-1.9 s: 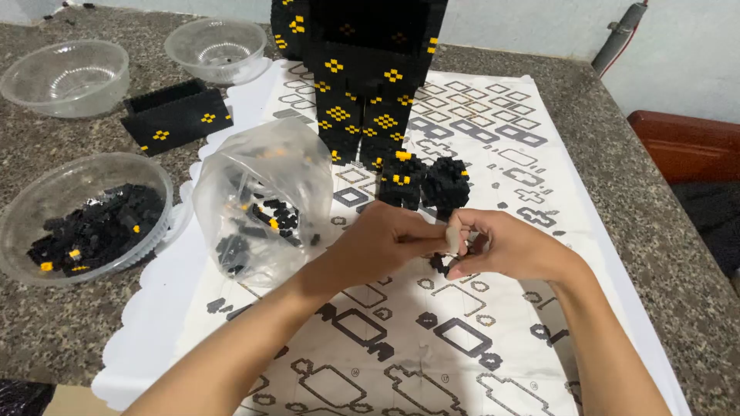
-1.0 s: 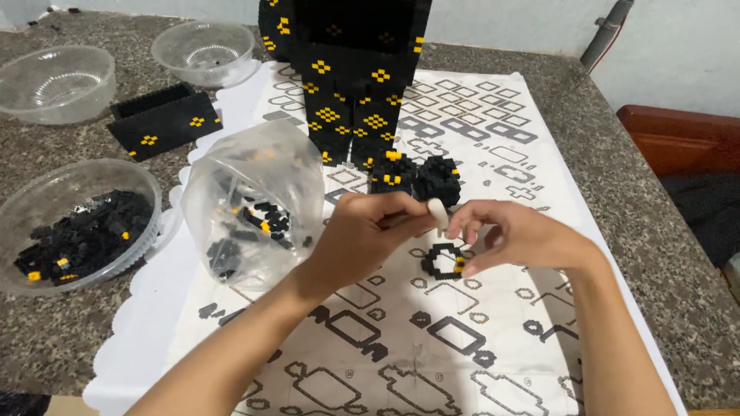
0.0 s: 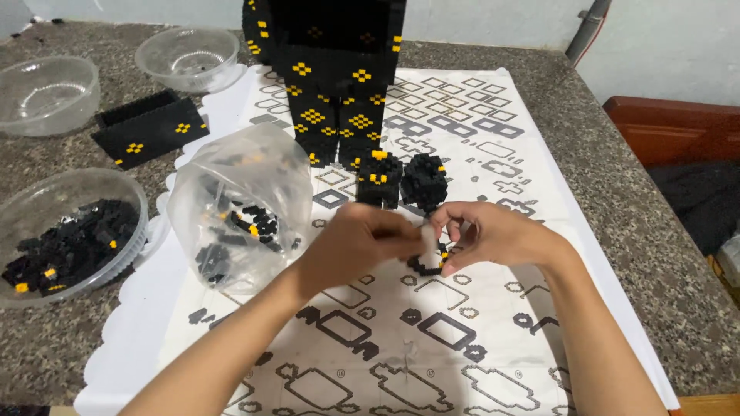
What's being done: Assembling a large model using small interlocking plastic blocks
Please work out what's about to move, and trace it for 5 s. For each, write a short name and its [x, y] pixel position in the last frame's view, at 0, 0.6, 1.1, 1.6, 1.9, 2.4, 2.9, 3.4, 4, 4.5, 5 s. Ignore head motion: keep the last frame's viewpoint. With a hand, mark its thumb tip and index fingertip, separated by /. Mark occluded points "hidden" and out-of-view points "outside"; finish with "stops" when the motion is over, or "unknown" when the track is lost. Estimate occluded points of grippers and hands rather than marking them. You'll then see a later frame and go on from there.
small white plastic hammer: [427, 240] [417, 233] [430, 217] [423, 209] [423, 213] [427, 222] [435, 231] hidden hidden [353, 240] [353, 240]
black and yellow block ring: [428, 261] [428, 258] [427, 256] [422, 257] [422, 259] [418, 259] [421, 261] [413, 256] [424, 209] [462, 159] [469, 171]
black block assembly with yellow patches: [378, 179] [378, 179] [378, 179] [378, 179] [378, 179] [378, 179] [378, 179] [378, 179] [378, 179] [378, 180] [365, 169]
left hand: [423, 245]/[425, 246] [409, 242]/[414, 241] [427, 222]/[425, 224] [419, 210]/[418, 211] [416, 217]/[416, 214] [421, 223]/[422, 235] [423, 237]/[428, 240] [380, 224]/[372, 226] [400, 229]/[415, 189] [391, 194]/[379, 147] [369, 182]/[363, 167]
right hand: [440, 273]/[436, 240] [442, 274]/[436, 239] [442, 274]/[433, 237] [447, 255]/[433, 228] [441, 254]/[426, 232] [437, 269]/[425, 230] [434, 272]/[420, 230] [431, 268]/[418, 238] [447, 205]/[445, 173] [485, 165]/[486, 135] [494, 173]/[485, 140]

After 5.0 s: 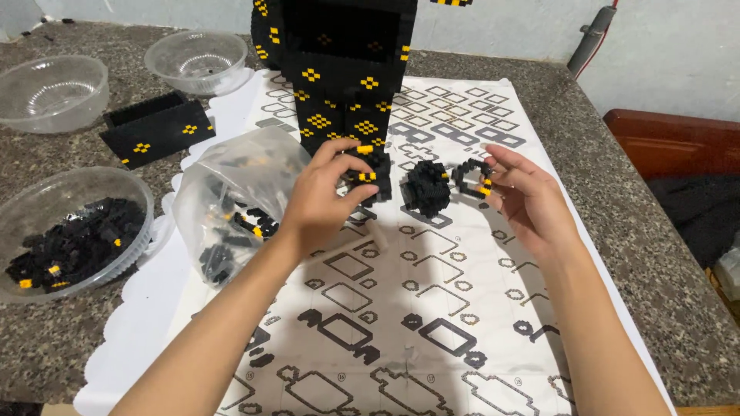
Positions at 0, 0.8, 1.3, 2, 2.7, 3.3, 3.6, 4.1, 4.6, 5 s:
black and yellow block ring: [472, 179] [452, 241] [446, 248] stops
clear plastic bag of blocks: [239, 202] [239, 202] [239, 202] [239, 202] [239, 202] [233, 185] [228, 188] [237, 201] [245, 201] [247, 199]
left hand: [373, 188]/[367, 172] [368, 185]/[361, 169] [367, 186]/[363, 168] [367, 185]/[363, 169] [224, 173]/[225, 185] [209, 158]/[233, 143] [237, 161]/[253, 144] [228, 193]/[241, 180] [241, 239]/[259, 201] [262, 220]/[265, 206]
right hand: [496, 181]/[488, 149] [466, 234]/[455, 215] [467, 244]/[459, 219] [495, 246]/[489, 230] [474, 280]/[471, 276] [489, 191]/[492, 181] [494, 179]/[497, 170] [484, 184]/[489, 165] stops

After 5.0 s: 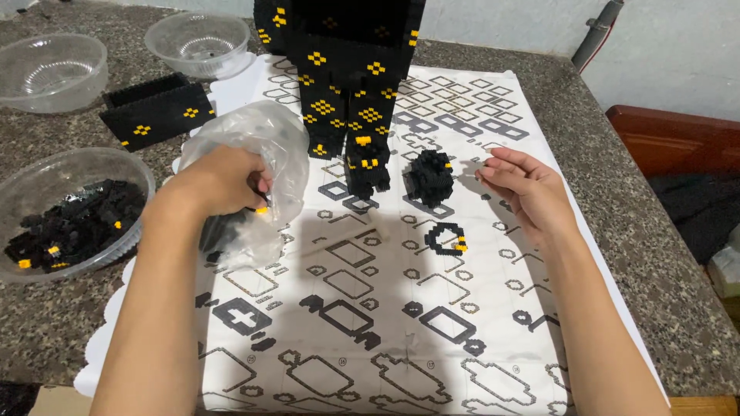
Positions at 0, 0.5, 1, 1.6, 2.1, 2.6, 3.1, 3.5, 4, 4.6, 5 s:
tiny black brick: [480, 164] [468, 172] [455, 181] [450, 197] [459, 188] [459, 188] [460, 189] [459, 191] [425, 218] [421, 213] [424, 209]
left hand: [264, 206]/[266, 192] [267, 196]/[268, 196] [262, 180]/[258, 189] [231, 180]/[250, 183] [231, 192]/[242, 186] [236, 176]/[245, 178] [216, 185]/[248, 180] [244, 185]/[255, 192] [395, 195]/[401, 192] [410, 212]/[415, 203] [415, 214]/[416, 201]
right hand: [485, 175]/[494, 152] [480, 179]/[486, 153] [465, 191]/[463, 168] [456, 207]/[448, 191] [462, 206]/[458, 182] [464, 203]/[459, 181] [463, 199]/[458, 182] [469, 198]/[458, 191] [430, 232]/[423, 220] [428, 229]/[420, 223] [432, 218]/[424, 206]

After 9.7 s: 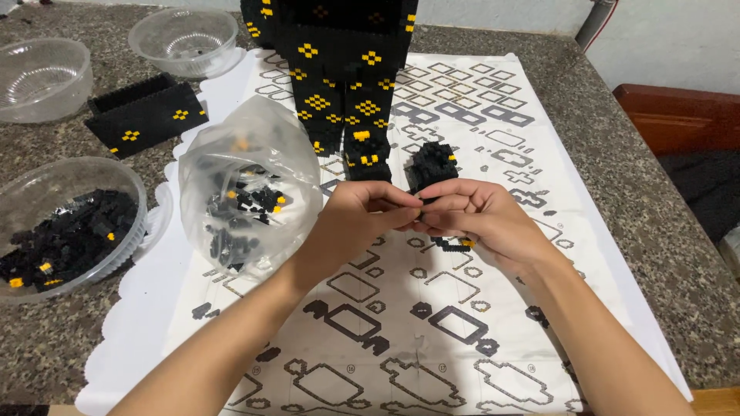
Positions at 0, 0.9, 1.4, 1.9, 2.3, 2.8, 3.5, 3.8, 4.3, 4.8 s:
small white plastic hammer: hidden [380, 230] [397, 227] [412, 230] [415, 239] [412, 239] [406, 238] [419, 229] [417, 232] [390, 206]
tiny black brick: [422, 207] [402, 260] [402, 254] stops
left hand: [415, 214]/[419, 206] [376, 234]/[371, 218] [382, 222]/[387, 227] [403, 235]/[405, 237] [410, 243]/[413, 247] [406, 242]/[409, 244] [394, 242]/[401, 242] [409, 234]/[418, 230] [411, 238]/[417, 229] [383, 203]/[395, 199]
right hand: [431, 221]/[421, 196] [413, 262]/[400, 220] [410, 260]/[403, 216] [417, 258]/[406, 218] [426, 257]/[414, 219] [427, 257]/[413, 222] [423, 259]/[411, 225] stops

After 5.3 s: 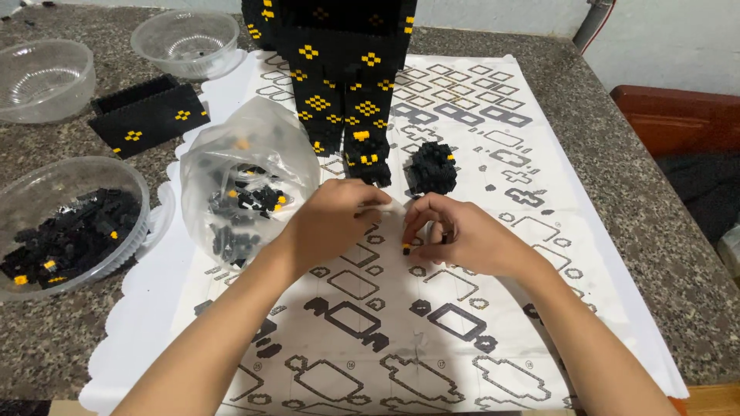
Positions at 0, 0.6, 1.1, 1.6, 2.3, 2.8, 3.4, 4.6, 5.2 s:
small white plastic hammer: [392, 208] [392, 210] [377, 224] stops
tiny yellow brick: [406, 246] [410, 239] [415, 225] [415, 225] [414, 218] [424, 206] [432, 192] [439, 184] [431, 195]
left hand: [378, 208]/[390, 203] [383, 225]/[388, 213] [254, 198]/[262, 190] [276, 193]/[278, 197] [267, 185]/[266, 192] [289, 193]/[293, 194] [333, 136]/[332, 121] [166, 110]/[164, 107] [399, 178]/[398, 164]
right hand: [414, 258]/[405, 225] [413, 252]/[411, 234] [418, 238]/[415, 216] [416, 236]/[414, 219] [419, 231]/[416, 213] [426, 219]/[426, 203] [435, 208]/[435, 191] [440, 200]/[444, 179] [436, 214]/[433, 175]

